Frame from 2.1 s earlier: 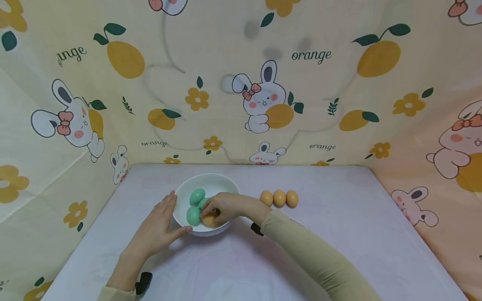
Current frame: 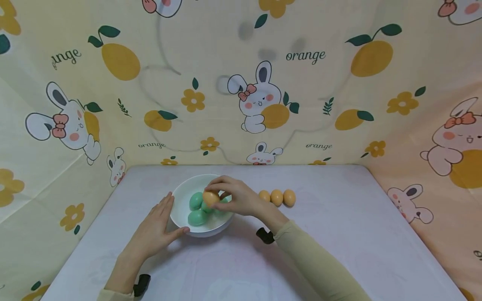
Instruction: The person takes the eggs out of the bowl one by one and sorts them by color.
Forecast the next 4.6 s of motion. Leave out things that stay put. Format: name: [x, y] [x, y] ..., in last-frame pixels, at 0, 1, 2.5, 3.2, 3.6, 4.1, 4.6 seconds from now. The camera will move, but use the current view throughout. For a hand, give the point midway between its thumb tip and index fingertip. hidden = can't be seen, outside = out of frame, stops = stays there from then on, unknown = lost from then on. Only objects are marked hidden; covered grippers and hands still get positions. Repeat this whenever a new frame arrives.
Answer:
orange-brown egg: [211, 199] [253, 180] [300, 187] [303, 196] stops
right hand: [213, 199] [258, 181] [303, 185] [306, 192] stops

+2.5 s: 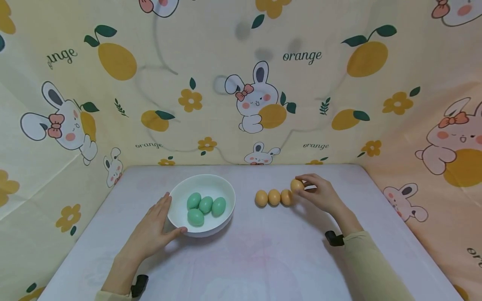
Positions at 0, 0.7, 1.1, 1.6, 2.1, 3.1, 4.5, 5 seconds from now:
orange-brown egg: [297, 186] [300, 196] stops
right hand: [300, 185] [303, 192] [302, 194] [301, 195] [301, 195] [281, 181] [209, 205] [200, 214]

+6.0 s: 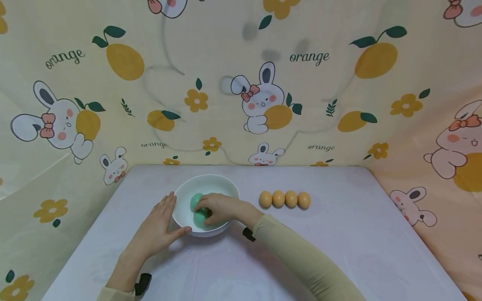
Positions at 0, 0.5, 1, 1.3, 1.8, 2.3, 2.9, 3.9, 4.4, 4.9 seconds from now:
green egg: [200, 218] [200, 215] [201, 213] [204, 210] [215, 204] [234, 200] [254, 204] [267, 224] stops
right hand: [203, 218] [202, 217] [204, 215] [207, 211] [219, 205] [237, 201] [256, 204] [269, 225] stops

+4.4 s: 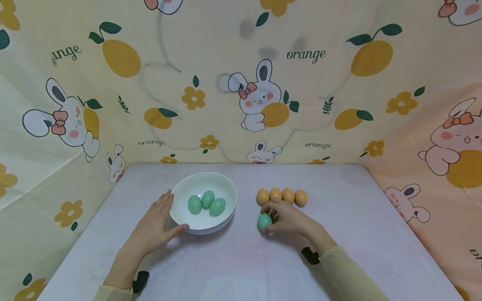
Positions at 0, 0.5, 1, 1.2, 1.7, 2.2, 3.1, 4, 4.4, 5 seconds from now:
right hand: [266, 223] [266, 221] [265, 210] [260, 205] [237, 199] [215, 200] [198, 203] stops

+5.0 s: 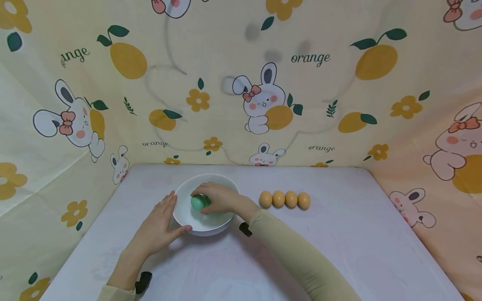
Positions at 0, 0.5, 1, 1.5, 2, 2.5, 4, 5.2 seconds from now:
green egg: [198, 202] [201, 198] [211, 194] [228, 192] [243, 193] [261, 196] [286, 225] [286, 225]
right hand: [201, 204] [203, 200] [213, 196] [231, 193] [246, 194] [264, 197] [289, 225] [289, 221]

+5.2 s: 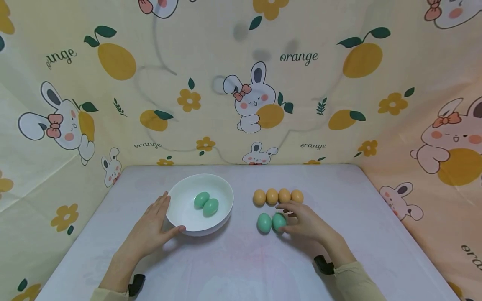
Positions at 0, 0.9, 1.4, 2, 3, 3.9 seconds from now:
right hand: [282, 218] [255, 197] [231, 193] [213, 200] [208, 211] [209, 213]

